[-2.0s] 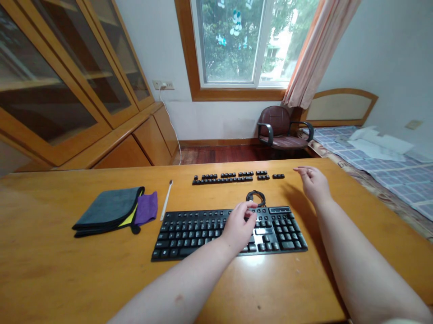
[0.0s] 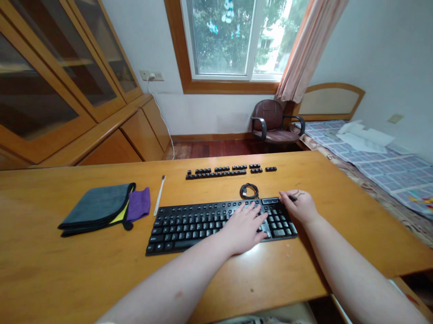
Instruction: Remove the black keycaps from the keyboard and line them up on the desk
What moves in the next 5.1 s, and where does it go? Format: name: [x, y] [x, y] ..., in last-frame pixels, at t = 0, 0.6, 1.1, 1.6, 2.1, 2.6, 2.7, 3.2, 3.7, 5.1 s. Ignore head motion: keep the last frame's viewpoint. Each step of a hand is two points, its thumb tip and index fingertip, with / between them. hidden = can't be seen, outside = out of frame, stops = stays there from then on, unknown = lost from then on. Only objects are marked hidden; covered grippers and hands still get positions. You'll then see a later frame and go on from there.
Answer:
wire keycap puller with black handle: hidden [295, 189] [272, 198] [270, 200] [273, 198] [268, 198] [267, 198] [284, 183] [286, 170] [285, 170]
small black keycap: hidden [276, 204] [252, 202] [253, 209] [253, 207] [248, 201] [250, 200] [273, 177] [279, 168] [278, 168]
left hand: [268, 236]/[268, 215] [263, 223]/[262, 201] [252, 208]/[253, 202] [255, 212]/[257, 207] [251, 206]/[255, 200] [249, 205]/[249, 197] stops

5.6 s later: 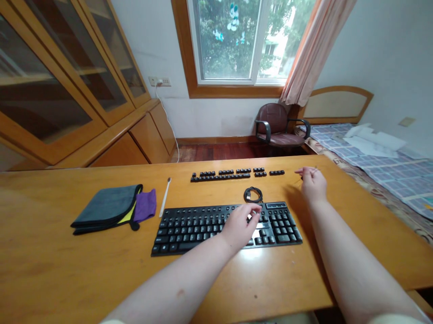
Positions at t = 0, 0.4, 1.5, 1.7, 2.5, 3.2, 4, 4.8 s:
black keyboard: [226, 229] [226, 228] [216, 224] stops
wire keycap puller with black handle: [306, 174] [299, 197] [285, 195] [285, 194] [289, 196] [287, 199] [294, 199] [293, 198]
long black keycap: [292, 221] hidden hidden hidden hidden hidden [281, 213] [279, 203]
left hand: [258, 216]/[262, 210] [303, 260]/[302, 232] [285, 236]/[286, 214] [285, 235]/[285, 214] [284, 236]/[284, 215] [285, 235]/[285, 214] [285, 235]/[287, 213] [285, 234]/[283, 207]
right hand: [306, 170]/[297, 174] [297, 190]/[294, 201] [282, 185]/[281, 196] [282, 185]/[280, 196] [281, 189]/[283, 200] [277, 192]/[283, 206] [284, 190]/[285, 204] [282, 202]/[280, 201]

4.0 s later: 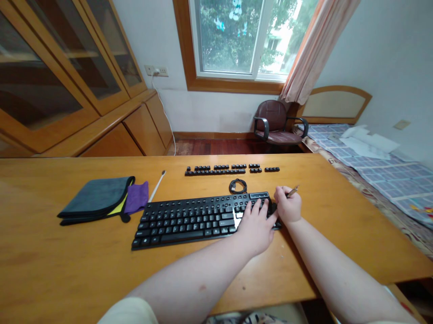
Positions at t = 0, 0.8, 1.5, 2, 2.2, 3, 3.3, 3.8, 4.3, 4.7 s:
wire keycap puller with black handle: [288, 195] [286, 195] [291, 185] [288, 175] [290, 176] [287, 176] [287, 176] [287, 175] [291, 188] [274, 195]
long black keycap: [273, 209] [272, 199] [280, 185] [280, 175] stops
left hand: [276, 231]/[280, 209] [276, 230]/[276, 204] [275, 229]/[265, 201] [276, 229]/[266, 202] unknown
right hand: [278, 187]/[279, 201] [275, 199]/[273, 197] [281, 184]/[282, 186] [282, 172]/[284, 176] [282, 173]/[283, 175] [280, 174]/[281, 176] [280, 175]/[281, 176] [280, 173]/[282, 174] [298, 178]/[284, 187] [269, 189]/[267, 197]

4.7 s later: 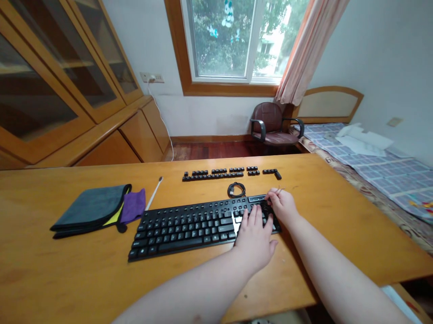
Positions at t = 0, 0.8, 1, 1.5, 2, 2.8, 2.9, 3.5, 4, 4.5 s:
small black keycap: hidden hidden hidden hidden [266, 209] [258, 208] stops
left hand: [279, 241]/[272, 215] [279, 242]/[274, 214] [279, 243]/[273, 214] [280, 243]/[273, 214] [280, 242]/[273, 214] [264, 212]/[263, 205] stops
right hand: [268, 192]/[266, 200] [259, 200]/[262, 206] [261, 197]/[264, 204] [260, 196]/[264, 204] [263, 194]/[265, 203] [272, 197]/[265, 205] [271, 195]/[264, 203] stops

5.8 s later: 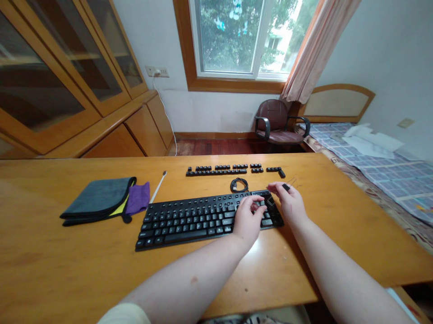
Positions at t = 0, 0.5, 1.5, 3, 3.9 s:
wire keycap puller with black handle: [286, 187] [277, 202] [287, 179] [290, 178] [291, 179]
small black keycap: [260, 203] [260, 201] [278, 176] [282, 178] [282, 178]
right hand: [276, 185]/[271, 186] [264, 206]/[260, 202] [279, 179]/[278, 179] [287, 178]/[283, 175] [285, 180]/[283, 176]

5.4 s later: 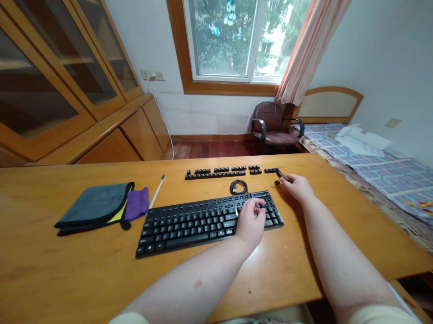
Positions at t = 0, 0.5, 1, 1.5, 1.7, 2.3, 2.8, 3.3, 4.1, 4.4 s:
wire keycap puller with black handle: [288, 179] [284, 182] [282, 180] [282, 179] [282, 180] [282, 179] [283, 179] [283, 186] [268, 195] [269, 196]
small black keycap: [277, 183] [275, 178] [275, 176] stops
left hand: [261, 210]/[265, 205] [261, 210]/[265, 205] [261, 210]/[265, 205] [261, 210]/[265, 205] [261, 210]/[265, 205] [261, 210]/[265, 205] [261, 210]/[266, 205] [253, 205]/[253, 198] [260, 209]/[265, 207] [280, 234]/[283, 217]
right hand: [280, 180]/[281, 182] [277, 182]/[277, 178] [276, 180]/[276, 175] [276, 180]/[276, 174] [276, 180]/[276, 174] [275, 180]/[276, 173] [277, 178]/[277, 173] [278, 179]/[273, 192] [258, 195]/[261, 203] [260, 192]/[262, 202]

